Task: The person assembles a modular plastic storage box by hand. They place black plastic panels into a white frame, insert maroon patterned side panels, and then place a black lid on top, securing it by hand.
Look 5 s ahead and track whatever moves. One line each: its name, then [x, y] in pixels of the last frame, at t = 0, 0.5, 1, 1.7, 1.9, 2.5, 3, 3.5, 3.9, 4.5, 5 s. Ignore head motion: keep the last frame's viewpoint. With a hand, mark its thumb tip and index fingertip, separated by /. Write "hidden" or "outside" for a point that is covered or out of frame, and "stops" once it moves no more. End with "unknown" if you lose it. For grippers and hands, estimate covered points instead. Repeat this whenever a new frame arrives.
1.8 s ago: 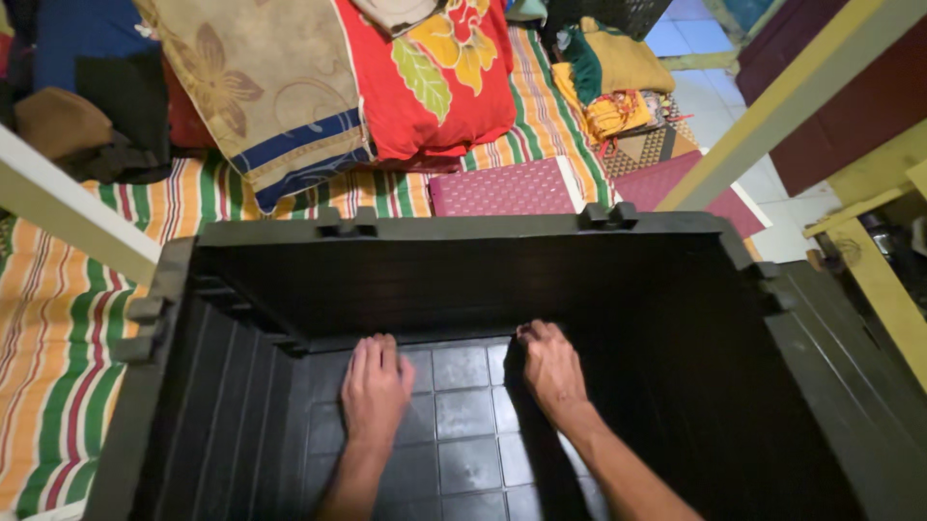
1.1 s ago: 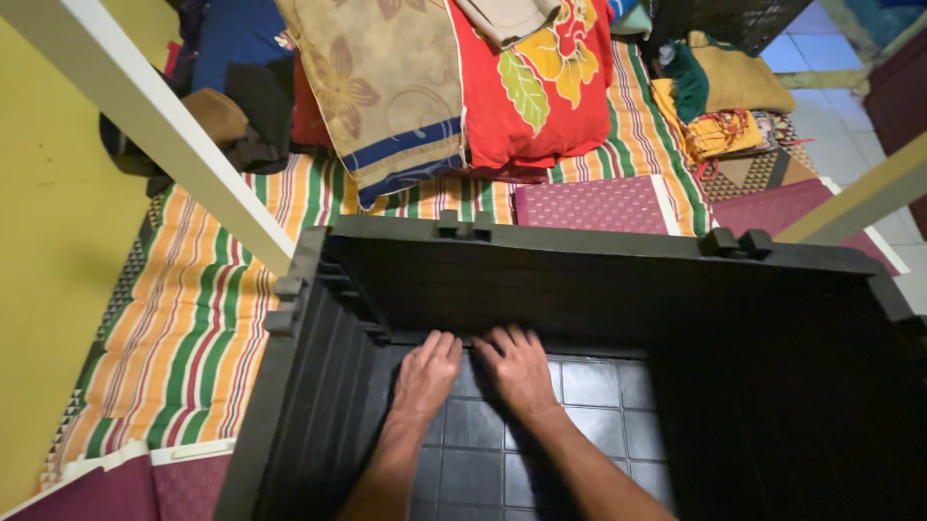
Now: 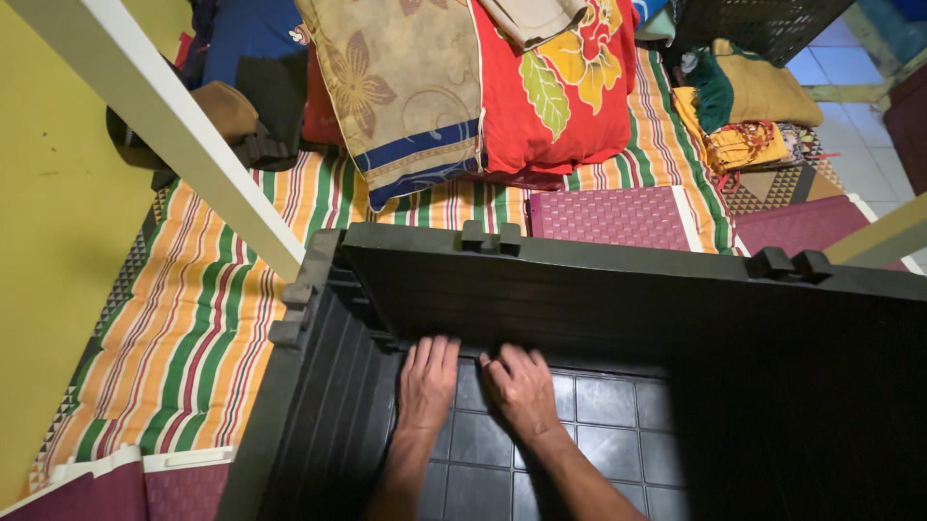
black plastic wall panel: [579, 304] [581, 307] [580, 299] [569, 298] [541, 292] [531, 289] [520, 289] [529, 291] [528, 292] [546, 284] [564, 295]
left hand: [451, 360]/[454, 339] [442, 369]/[454, 343] [452, 362]/[458, 349] [472, 360]/[458, 361] [493, 371]/[494, 350] [588, 377]/[599, 356] [589, 378]/[595, 361] [605, 380]/[599, 376] [600, 396]/[602, 363] [477, 387]/[461, 346] [468, 386]/[440, 345]
right hand: [484, 365]/[489, 364] [482, 359]/[498, 364] [486, 360]/[496, 363] [498, 390]/[486, 361] [596, 385]/[592, 366] [633, 373]/[632, 367] [631, 370]/[633, 365] [628, 396]/[619, 365] [618, 398]/[618, 359] [542, 395]/[537, 352] [491, 387]/[484, 343]

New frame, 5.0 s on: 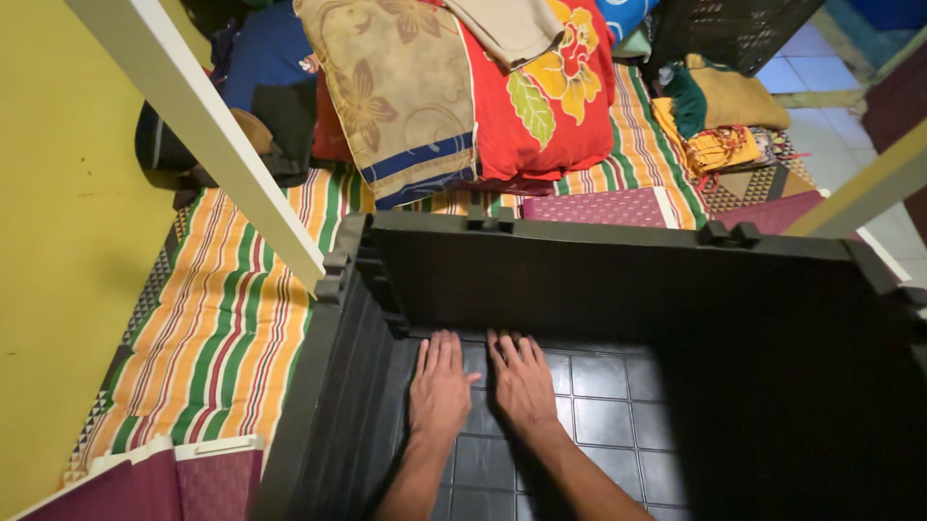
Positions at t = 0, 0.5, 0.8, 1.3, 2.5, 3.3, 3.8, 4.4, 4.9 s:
black plastic wall panel: [565, 284] [570, 285] [575, 284] [570, 286] [592, 314] [617, 313] [623, 316] [580, 309] [576, 300]
left hand: [478, 372]/[451, 334] [476, 364]/[468, 334] [477, 365]/[470, 338] [447, 331]/[442, 301] [356, 256]/[345, 220] [378, 246]/[366, 227] [583, 250]/[592, 202] [708, 286]/[731, 244] [694, 295]/[736, 240]
right hand: [499, 370]/[493, 330] [481, 367]/[480, 346] [483, 368]/[481, 337] [474, 352]/[461, 321] [447, 255]/[402, 212] [429, 246]/[400, 209] [624, 314]/[630, 257] [875, 403]/[911, 335] [871, 411]/[926, 340]

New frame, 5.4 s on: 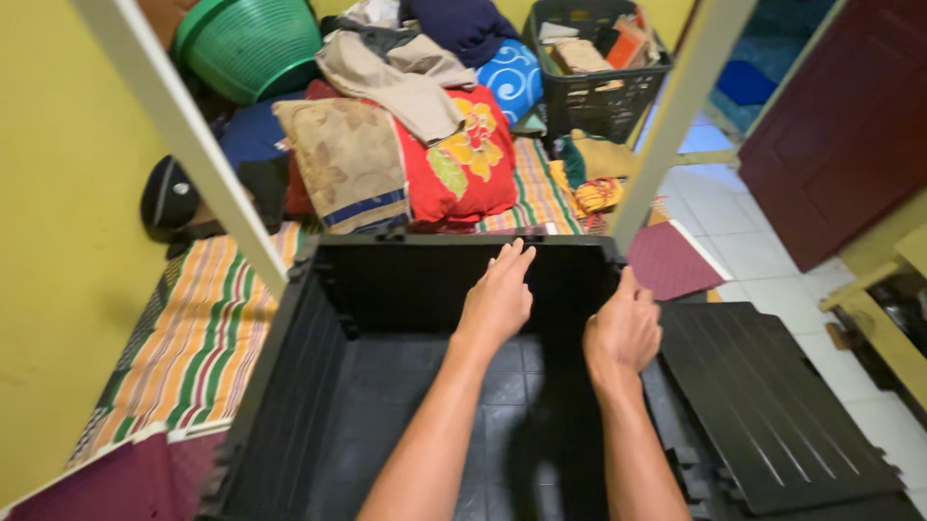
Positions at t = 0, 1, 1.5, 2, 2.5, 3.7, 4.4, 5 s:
maroon door panel with white trim: [101, 486] [101, 486] [101, 486] outside outside outside outside outside
left hand: [520, 288]/[528, 251] [291, 345]/[259, 309] outside outside outside outside outside outside
right hand: [611, 305]/[629, 265] [377, 274]/[361, 235] outside outside outside [657, 473]/[630, 451] [573, 446]/[555, 444] [538, 475]/[525, 483]

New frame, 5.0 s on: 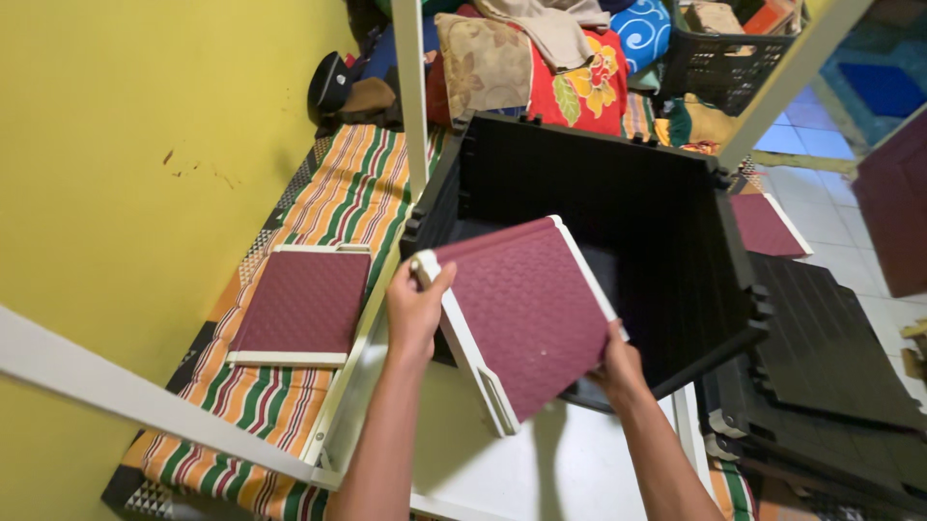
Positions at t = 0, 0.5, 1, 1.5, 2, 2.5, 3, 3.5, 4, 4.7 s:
maroon door panel with white trim: [521, 318] [544, 355] [640, 433] [727, 500] [738, 513] [658, 403] [659, 372] [648, 374] [642, 368] [632, 348]
left hand: [456, 269]/[440, 258] [601, 281]/[601, 261] [631, 434]/[617, 398] outside outside [604, 418]/[606, 380] [597, 374]/[604, 345] [576, 375]/[597, 349] [554, 363]/[592, 336] [434, 327]/[441, 329]
right hand: [610, 320]/[592, 336] [598, 304]/[611, 276] [718, 395]/[687, 379] [759, 452]/[761, 453] [804, 465]/[862, 437] [801, 404]/[781, 394] [725, 396]/[727, 387] [717, 404]/[723, 393] [710, 416]/[736, 399] [527, 335]/[516, 313]

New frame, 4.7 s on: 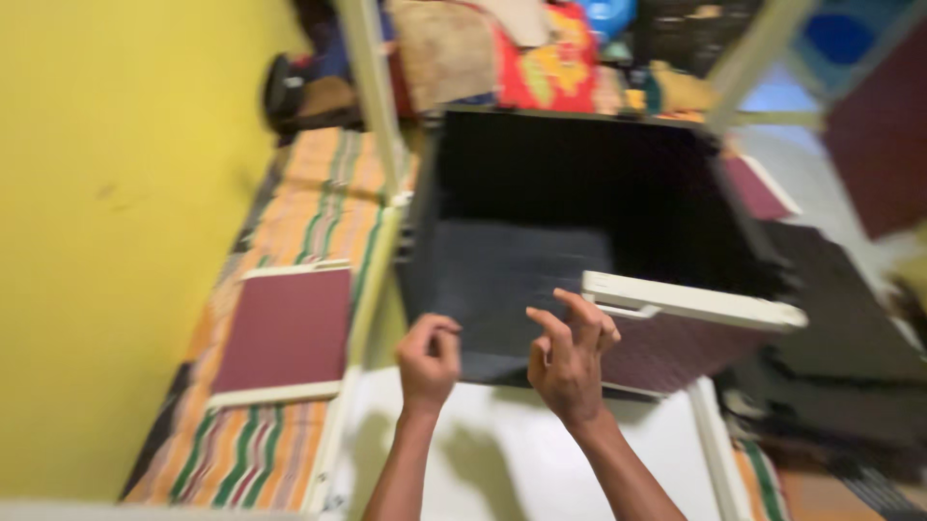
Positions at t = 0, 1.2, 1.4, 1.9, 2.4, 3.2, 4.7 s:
maroon door panel with white trim: [285, 334] [255, 273] [313, 218] [476, 283] [469, 303] [479, 301] [482, 316]
left hand: [442, 330]/[449, 331] [292, 345]/[303, 333] [329, 345]/[345, 335] [409, 354]/[393, 331] [409, 352]/[409, 328] [409, 345]/[412, 336] [406, 224]/[399, 209]
right hand: [545, 330]/[533, 310] [351, 338]/[350, 309] [350, 288]/[415, 223] [535, 286]/[548, 272] [521, 293]/[533, 271] [509, 287]/[545, 248] [463, 281]/[465, 248]

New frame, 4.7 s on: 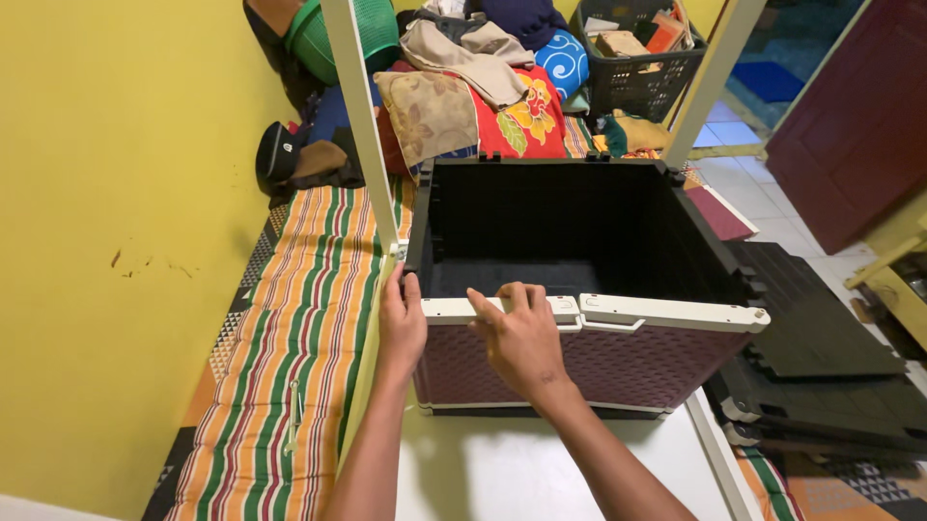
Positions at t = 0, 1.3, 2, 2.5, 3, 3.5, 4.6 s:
maroon door panel with white trim: [490, 355] [658, 294] hidden hidden hidden hidden hidden
ribbed black plastic panel: [811, 311] [796, 303] [804, 229] [759, 183] [736, 184] stops
large black plastic lid panel: [818, 402] [818, 402] [818, 402] [818, 402] [818, 402] [770, 364] outside
left hand: [411, 274]/[400, 261] [819, 282]/[842, 268] [738, 256]/[738, 252] [722, 256]/[718, 255] [737, 267]/[737, 261] [770, 269]/[769, 266] [771, 227]/[772, 215]
right hand: [471, 322]/[470, 290] [792, 367]/[818, 401] [790, 286]/[794, 291] [743, 237]/[740, 241] [817, 402]/[872, 431] [806, 420]/[824, 466] outside

